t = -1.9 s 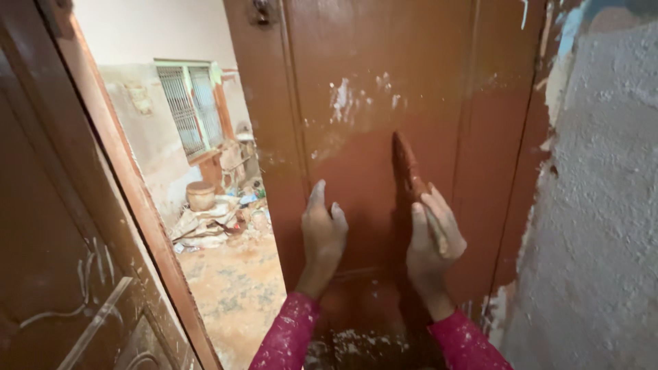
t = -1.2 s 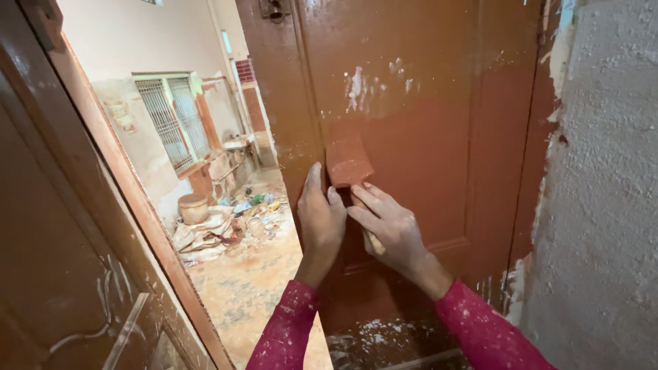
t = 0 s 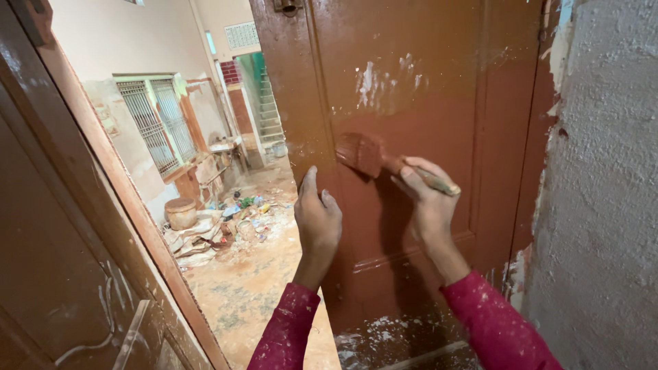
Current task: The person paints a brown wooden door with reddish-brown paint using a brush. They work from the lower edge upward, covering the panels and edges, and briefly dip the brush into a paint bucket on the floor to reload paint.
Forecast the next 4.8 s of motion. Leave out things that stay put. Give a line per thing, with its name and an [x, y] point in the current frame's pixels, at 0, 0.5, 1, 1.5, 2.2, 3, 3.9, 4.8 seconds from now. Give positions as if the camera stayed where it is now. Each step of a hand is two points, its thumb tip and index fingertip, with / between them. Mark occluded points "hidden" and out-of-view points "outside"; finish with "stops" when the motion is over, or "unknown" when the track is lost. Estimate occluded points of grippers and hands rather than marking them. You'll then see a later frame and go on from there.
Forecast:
paintbrush with wooden handle: [391, 164] [385, 169] [342, 185] [331, 203] [293, 194] [338, 196] [336, 213] [367, 150]
brown wooden door leaf with bolt: [408, 173] [412, 173] [408, 176] [401, 180] [385, 187] [371, 190] [386, 188] [406, 175]
left hand: [322, 193]/[312, 169] [325, 191]/[313, 167] [309, 196]/[296, 172] [295, 198]/[283, 176] [276, 205]/[267, 181] [266, 208]/[255, 186] [286, 204]/[275, 180] [295, 194]/[281, 170]
right hand: [405, 170]/[408, 160] [386, 186]/[386, 175] [347, 207]/[343, 199] [335, 226]/[328, 219] [307, 229]/[290, 214] [340, 210]/[343, 199] [342, 224]/[343, 212] [367, 162]/[371, 149]

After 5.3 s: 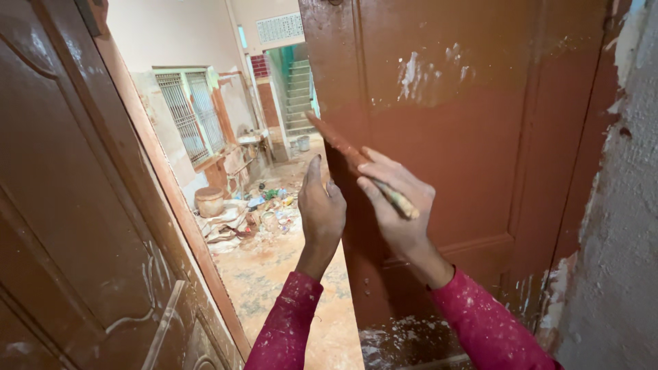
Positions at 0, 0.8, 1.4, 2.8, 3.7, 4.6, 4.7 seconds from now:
paintbrush with wooden handle: [360, 164] [333, 143] [347, 133] [414, 119] [436, 121] [480, 98] [478, 100]
brown wooden door leaf with bolt: [450, 173] [430, 154] [431, 145] [463, 138] [501, 134] stops
left hand: [328, 182]/[315, 157] [310, 167]/[299, 143] [308, 153]/[297, 131] [333, 142]/[321, 115] [366, 140]/[353, 113] [395, 140]/[382, 112] [402, 140]/[388, 113]
right hand: [365, 180]/[367, 168] [342, 158]/[342, 143] [348, 145]/[343, 133] [417, 131]/[411, 119] [448, 134]/[444, 121] [491, 109]/[493, 98] [489, 110]/[490, 99]

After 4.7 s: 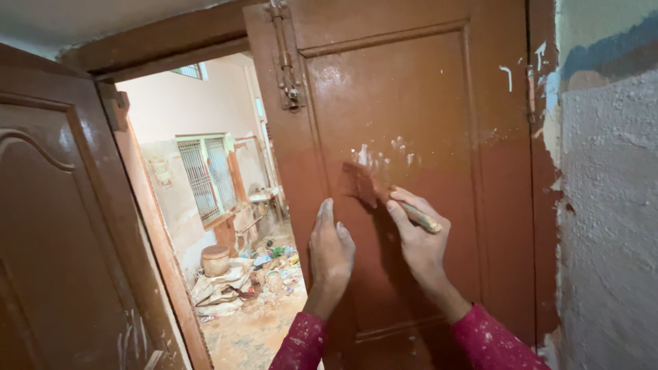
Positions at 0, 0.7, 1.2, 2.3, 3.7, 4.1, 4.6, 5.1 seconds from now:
paintbrush with wooden handle: [387, 195] [436, 192] [410, 213] [505, 195] [514, 183] [453, 188] [464, 179] [498, 175]
brown wooden door leaf with bolt: [405, 226] [408, 225] [411, 224] [417, 219] [411, 223] [413, 222] [416, 222] [420, 221]
left hand: [336, 225]/[326, 200] [353, 223]/[342, 199] [362, 223]/[350, 199] [415, 220]/[400, 196] [437, 205]/[425, 180] [420, 207]/[406, 182] [405, 211]/[391, 185] [396, 213]/[383, 188]
right hand: [395, 204]/[397, 195] [435, 207]/[439, 197] [416, 229]/[418, 218] [503, 205]/[505, 194] [516, 200]/[516, 187] [462, 203]/[462, 192] [468, 193]/[468, 182] [492, 183]/[494, 171]

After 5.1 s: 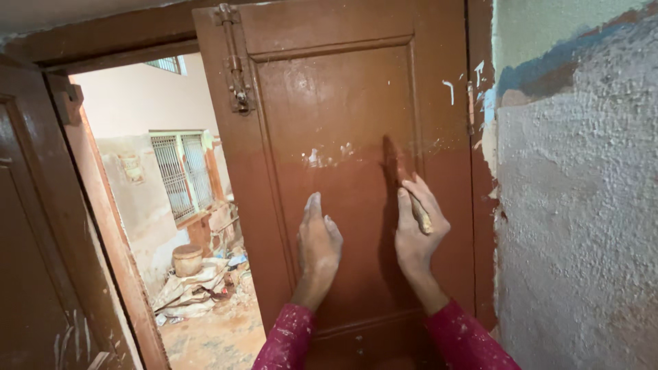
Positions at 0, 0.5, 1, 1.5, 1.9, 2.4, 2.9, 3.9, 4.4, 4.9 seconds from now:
paintbrush with wooden handle: [408, 185] [313, 201] [293, 189] [295, 194] [240, 198] [239, 212] [278, 348] outside outside outside
brown wooden door leaf with bolt: [352, 226] [351, 226] [342, 227] [335, 228] [331, 230] [334, 230] [340, 222] stops
left hand: [324, 218]/[314, 194] [296, 219]/[287, 195] [256, 217]/[248, 194] [232, 222]/[224, 196] [221, 222]/[214, 197] [215, 227]/[207, 203] [234, 329]/[230, 305] outside outside outside
right hand: [402, 193]/[405, 182] [316, 211]/[317, 201] [290, 202]/[294, 192] [290, 198]/[293, 189] [240, 208]/[242, 197] [243, 222]/[244, 212] [279, 363]/[279, 353] outside outside outside

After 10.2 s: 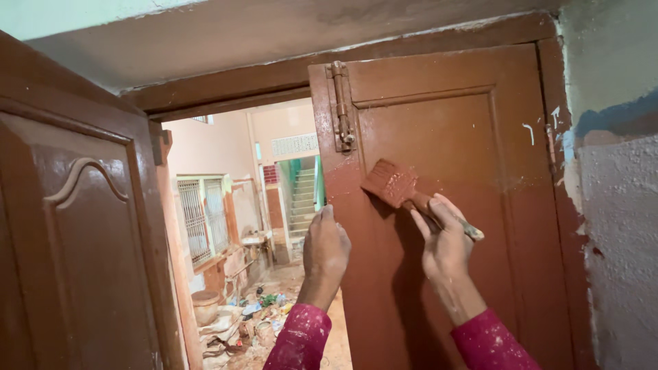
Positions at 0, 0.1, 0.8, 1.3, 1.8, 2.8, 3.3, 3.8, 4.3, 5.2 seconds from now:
paintbrush with wooden handle: [415, 197] [402, 192] [391, 190] [419, 191] [431, 174] [459, 174] [467, 176] [464, 180] [467, 178] [455, 191]
brown wooden door leaf with bolt: [447, 259] [446, 258] [441, 259] [444, 259] [443, 253] stops
left hand: [338, 226]/[328, 207] [340, 224]/[330, 206] [350, 223]/[339, 203] [374, 229]/[366, 211] [382, 222]/[374, 205] [390, 222]/[378, 205] [395, 217]/[383, 200] [397, 219]/[385, 203] [400, 219]/[388, 202] [392, 220]/[380, 202]
right hand: [435, 203]/[435, 194] [425, 199]/[425, 189] [415, 191]/[414, 182] [440, 191]/[439, 184] [451, 173]/[450, 166] [472, 173]/[470, 165] [485, 178]/[483, 169] [484, 185]/[482, 176] [487, 182]/[485, 172] [471, 195]/[469, 187]

